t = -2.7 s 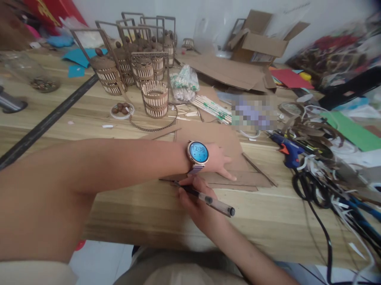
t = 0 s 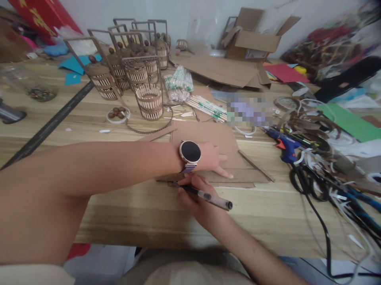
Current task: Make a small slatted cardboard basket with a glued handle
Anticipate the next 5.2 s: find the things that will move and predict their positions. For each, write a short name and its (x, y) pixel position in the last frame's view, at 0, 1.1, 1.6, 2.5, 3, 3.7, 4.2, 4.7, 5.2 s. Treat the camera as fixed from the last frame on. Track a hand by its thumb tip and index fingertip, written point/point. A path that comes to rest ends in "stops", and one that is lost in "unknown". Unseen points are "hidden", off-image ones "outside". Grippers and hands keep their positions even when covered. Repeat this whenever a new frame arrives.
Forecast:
black and clear pen: (204, 196) (268, 164) (221, 132) (221, 132) (221, 132) (221, 132) (221, 132) (214, 134) (219, 135)
wide cardboard straightedge strip: (213, 176) (211, 175) (210, 171) (205, 143) (202, 143) (206, 144) (206, 142) (202, 144) (202, 144)
left hand: (191, 168)/(230, 178) (192, 172)/(230, 178) (196, 179)/(212, 179) (186, 170)/(186, 174) (182, 188)/(184, 182) (181, 187)/(191, 177) (186, 185)/(193, 173) (191, 185)/(195, 173) (188, 184)/(194, 173)
right hand: (183, 189)/(180, 187) (257, 160)/(252, 154) (249, 163)/(247, 160) (244, 160)/(237, 156) (244, 143)/(236, 139) (249, 142)/(242, 144) (251, 135)/(246, 139) (217, 133)/(215, 135) (247, 154)/(243, 156)

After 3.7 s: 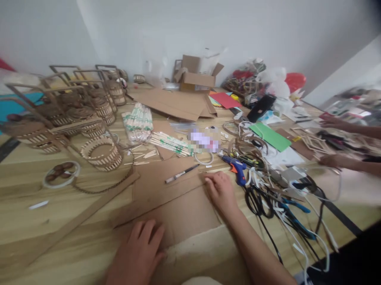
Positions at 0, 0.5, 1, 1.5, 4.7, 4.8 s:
yellow and black utility knife: hidden hidden hidden hidden (218, 205) (213, 216)
left hand: (151, 247)/(161, 228) (156, 244)/(163, 224) (160, 244)/(164, 225) (158, 242)/(164, 222) unknown
right hand: (207, 178)/(203, 178) (207, 171)/(205, 172) (179, 173)/(178, 174) (208, 188)/(206, 189) (215, 184)/(212, 183) (207, 196)/(206, 200)

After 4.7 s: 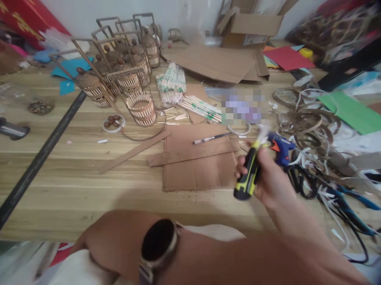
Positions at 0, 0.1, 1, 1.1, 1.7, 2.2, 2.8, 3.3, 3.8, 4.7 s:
yellow and black utility knife: (251, 168) (242, 176) (243, 198) (242, 198) (243, 191) (236, 186) (235, 185) (241, 184) (245, 184) (252, 184)
right hand: (253, 147)/(248, 147) (239, 158)/(237, 162) (236, 189)/(231, 167) (234, 191)/(229, 167) (225, 187)/(224, 187) (218, 185)/(211, 183) (229, 186)/(210, 184) (208, 187)/(203, 183) (220, 187)/(209, 181) (235, 183)/(220, 183)

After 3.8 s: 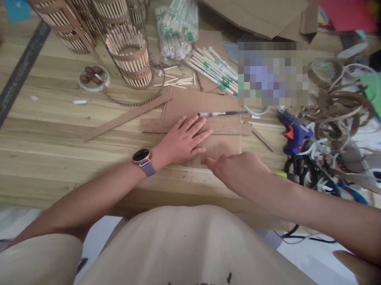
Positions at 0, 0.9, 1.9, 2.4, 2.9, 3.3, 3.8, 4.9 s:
yellow and black utility knife: (247, 170) (255, 171) (270, 174) (279, 175) (288, 178) (290, 179) (291, 181) (248, 170)
right hand: (218, 170)/(207, 163) (236, 168)/(218, 165) (250, 169)/(228, 164) (256, 169)/(234, 161) (262, 171)/(239, 161) (261, 171)/(244, 165) (260, 172)/(253, 173) (219, 166)/(215, 163)

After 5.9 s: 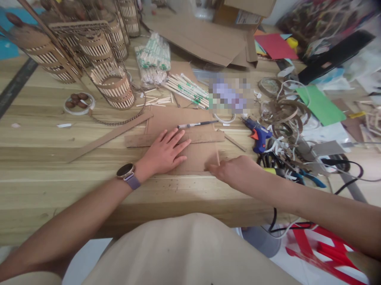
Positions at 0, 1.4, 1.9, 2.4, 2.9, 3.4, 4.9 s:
yellow and black utility knife: (246, 171) (265, 173) (236, 173) (229, 172) (224, 171) (223, 170) (270, 173)
right hand: (229, 169)/(213, 166) (237, 171)/(237, 172) (209, 171)/(208, 168) (207, 170)/(202, 168) (203, 170)/(195, 167) (208, 169)/(194, 166) (240, 171)/(242, 171)

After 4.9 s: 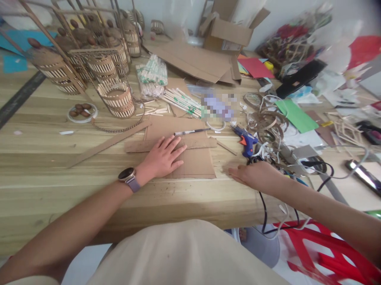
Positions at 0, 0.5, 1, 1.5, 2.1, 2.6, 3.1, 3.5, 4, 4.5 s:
yellow and black utility knife: (259, 175) (239, 176) (207, 174) (206, 172) (208, 170) (216, 170) (214, 170) (214, 170) (215, 170) (235, 170)
left hand: (182, 161)/(186, 146) (174, 156)/(176, 141) (178, 161)/(180, 145) stops
right hand: (233, 174)/(235, 174) (213, 174)/(207, 166) (184, 175)/(183, 173) (191, 173)/(181, 171) (194, 171)/(179, 169) (202, 171)/(191, 172) (200, 174)/(190, 174) (198, 175)/(191, 175) (203, 173)/(192, 173) (219, 169)/(207, 170)

